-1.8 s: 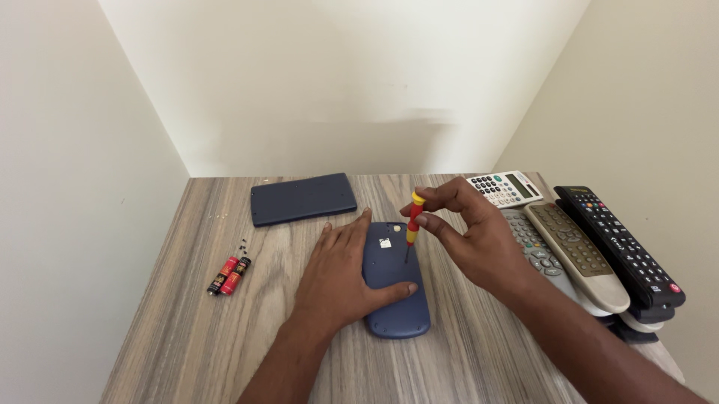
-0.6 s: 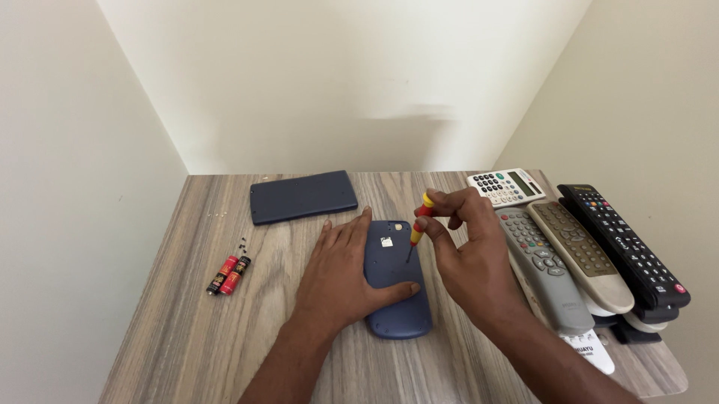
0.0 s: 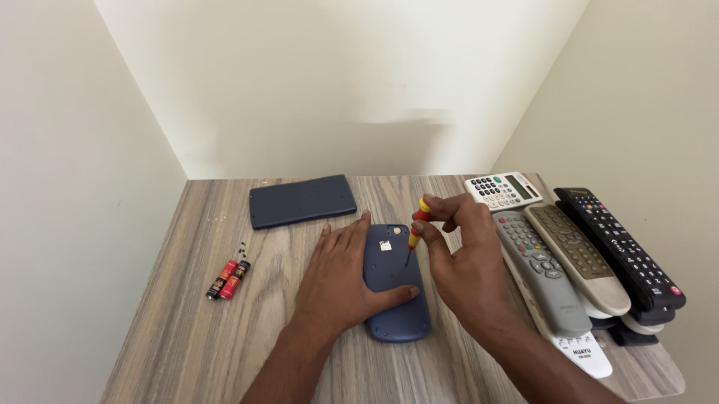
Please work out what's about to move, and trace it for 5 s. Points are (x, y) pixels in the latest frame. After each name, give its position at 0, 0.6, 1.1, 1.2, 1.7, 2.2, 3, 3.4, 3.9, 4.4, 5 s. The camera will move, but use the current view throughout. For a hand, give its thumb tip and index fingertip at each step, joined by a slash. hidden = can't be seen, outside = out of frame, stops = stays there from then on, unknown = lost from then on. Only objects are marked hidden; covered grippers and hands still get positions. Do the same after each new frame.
red and yellow screwdriver: (417, 229) (436, 209) (362, 245) (339, 248) (286, 283) (272, 291) stops
tiny black screw: hidden hidden hidden hidden hidden (239, 237) (239, 230) (298, 230) (362, 244) (366, 246) (374, 253)
left hand: (416, 300)/(361, 216) (417, 299)/(362, 215) (346, 271)/(332, 215) (317, 259)/(310, 222) (218, 241)/(223, 219) (225, 247)/(227, 222) (247, 243)/(241, 237) (300, 241)/(294, 237) (359, 253)/(356, 246) (363, 253)/(361, 249) (365, 260)/(364, 254)
right hand: (417, 229)/(427, 207) (442, 214)/(451, 176) (378, 260)/(385, 234) (353, 265)/(363, 249) (292, 303)/(304, 289) (245, 237)/(256, 232) (248, 222)/(256, 231) (305, 229)/(306, 237) (370, 242)/(370, 256) (380, 261)/(380, 246) (381, 261)/(384, 254)

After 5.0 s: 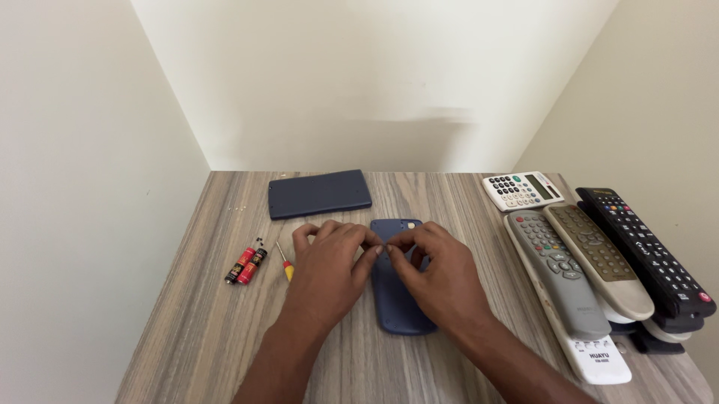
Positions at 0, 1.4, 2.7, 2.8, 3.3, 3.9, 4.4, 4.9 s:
red and yellow screwdriver: (289, 270) (289, 270) (309, 268) (311, 264) (393, 247) (441, 237) stops
tiny black screw: (385, 246) (386, 259) stops
left hand: (376, 252)/(375, 247) (335, 290)/(354, 235) (323, 288)/(296, 224) (326, 278)/(296, 214) (409, 267)/(377, 183) (378, 259)/(357, 210) (382, 262)/(365, 208) (383, 263)/(366, 211)
right hand: (392, 254)/(396, 247) (392, 260)/(393, 259) (416, 247)/(412, 233) (405, 255)/(397, 234) (407, 253)/(398, 228) (446, 232)/(441, 236) (444, 237)/(441, 241) (440, 237)/(438, 239)

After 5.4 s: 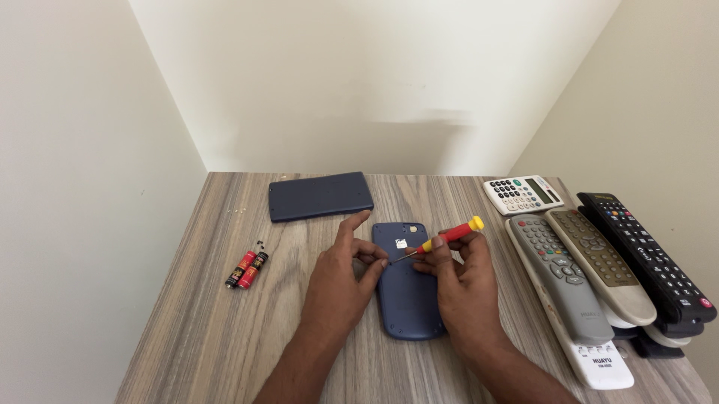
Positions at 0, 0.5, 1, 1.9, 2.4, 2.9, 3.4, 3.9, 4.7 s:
red and yellow screwdriver: (439, 240) (406, 231) (399, 228) (398, 226) (393, 225) (387, 223) (386, 228) (386, 229) (395, 226)
left hand: (384, 265)/(366, 211) (383, 263)/(366, 213) (383, 264)/(367, 212) (383, 262)/(367, 213) (384, 263)/(372, 217) (387, 261)/(386, 250) (378, 256)/(382, 247) (378, 262)/(381, 247) (389, 256)/(388, 247)
right hand: (439, 239)/(437, 240) (410, 236)/(407, 227) (397, 235)/(404, 228) (396, 234)/(401, 225) (383, 236)/(401, 226) (378, 234)/(381, 204) (384, 224)/(367, 191) (375, 228)/(385, 202) (376, 224)/(399, 202)

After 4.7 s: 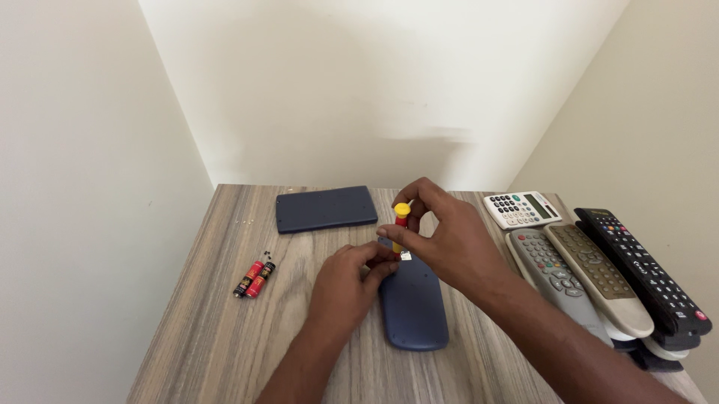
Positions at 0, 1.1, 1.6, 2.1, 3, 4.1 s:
left hand: (392, 266)/(392, 257) (384, 261)/(388, 257) (394, 268)/(393, 259) (389, 263)/(390, 254) (375, 252)/(382, 242) (405, 297)/(387, 233)
right hand: (381, 234)/(403, 213) (397, 231)/(401, 203) (388, 232)/(399, 198) (408, 231)/(399, 203) (395, 237)/(401, 203) (406, 236)/(397, 203)

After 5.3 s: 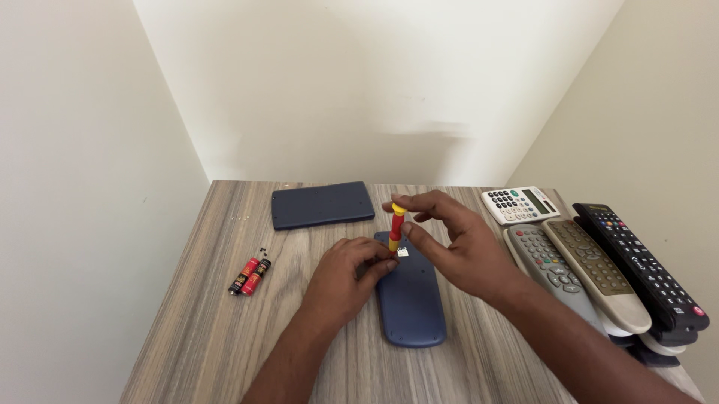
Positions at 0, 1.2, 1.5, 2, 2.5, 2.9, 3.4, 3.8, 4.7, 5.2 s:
left hand: (392, 266)/(391, 261) (406, 292)/(390, 245) (392, 263)/(392, 259) (411, 300)/(385, 224) (413, 301)/(387, 230) (411, 300)/(390, 241) (392, 263)/(392, 257) (411, 298)/(387, 235) (410, 296)/(389, 235) (393, 264)/(392, 259)
right hand: (406, 230)/(395, 203) (392, 228)/(407, 204) (401, 227)/(402, 204) (403, 229)/(392, 205) (399, 231)/(396, 204) (392, 228)/(408, 203) (402, 230)/(400, 205) (405, 230)/(395, 209) (394, 223)/(411, 202) (404, 226)/(401, 200)

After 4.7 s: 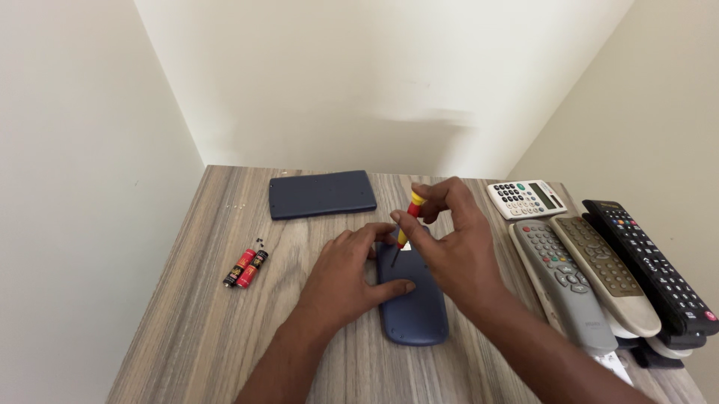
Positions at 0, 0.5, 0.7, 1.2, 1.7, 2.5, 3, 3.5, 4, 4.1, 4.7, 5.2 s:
left hand: (412, 293)/(392, 230) (395, 260)/(394, 255) (398, 264)/(394, 254) (410, 290)/(389, 236) (411, 292)/(389, 236) (400, 271)/(388, 249) (416, 298)/(385, 241) (416, 298)/(387, 241) (411, 287)/(391, 243) (404, 271)/(396, 248) (412, 288)/(391, 238) (418, 304)/(377, 218)
right hand: (398, 218)/(415, 196) (408, 222)/(406, 195) (412, 226)/(401, 202) (409, 224)/(409, 207) (395, 227)/(403, 198) (414, 221)/(401, 201) (408, 223)/(400, 205) (403, 226)/(408, 201) (398, 229)/(417, 217) (399, 229)/(416, 213) (408, 231)/(404, 211) (410, 228)/(409, 205)

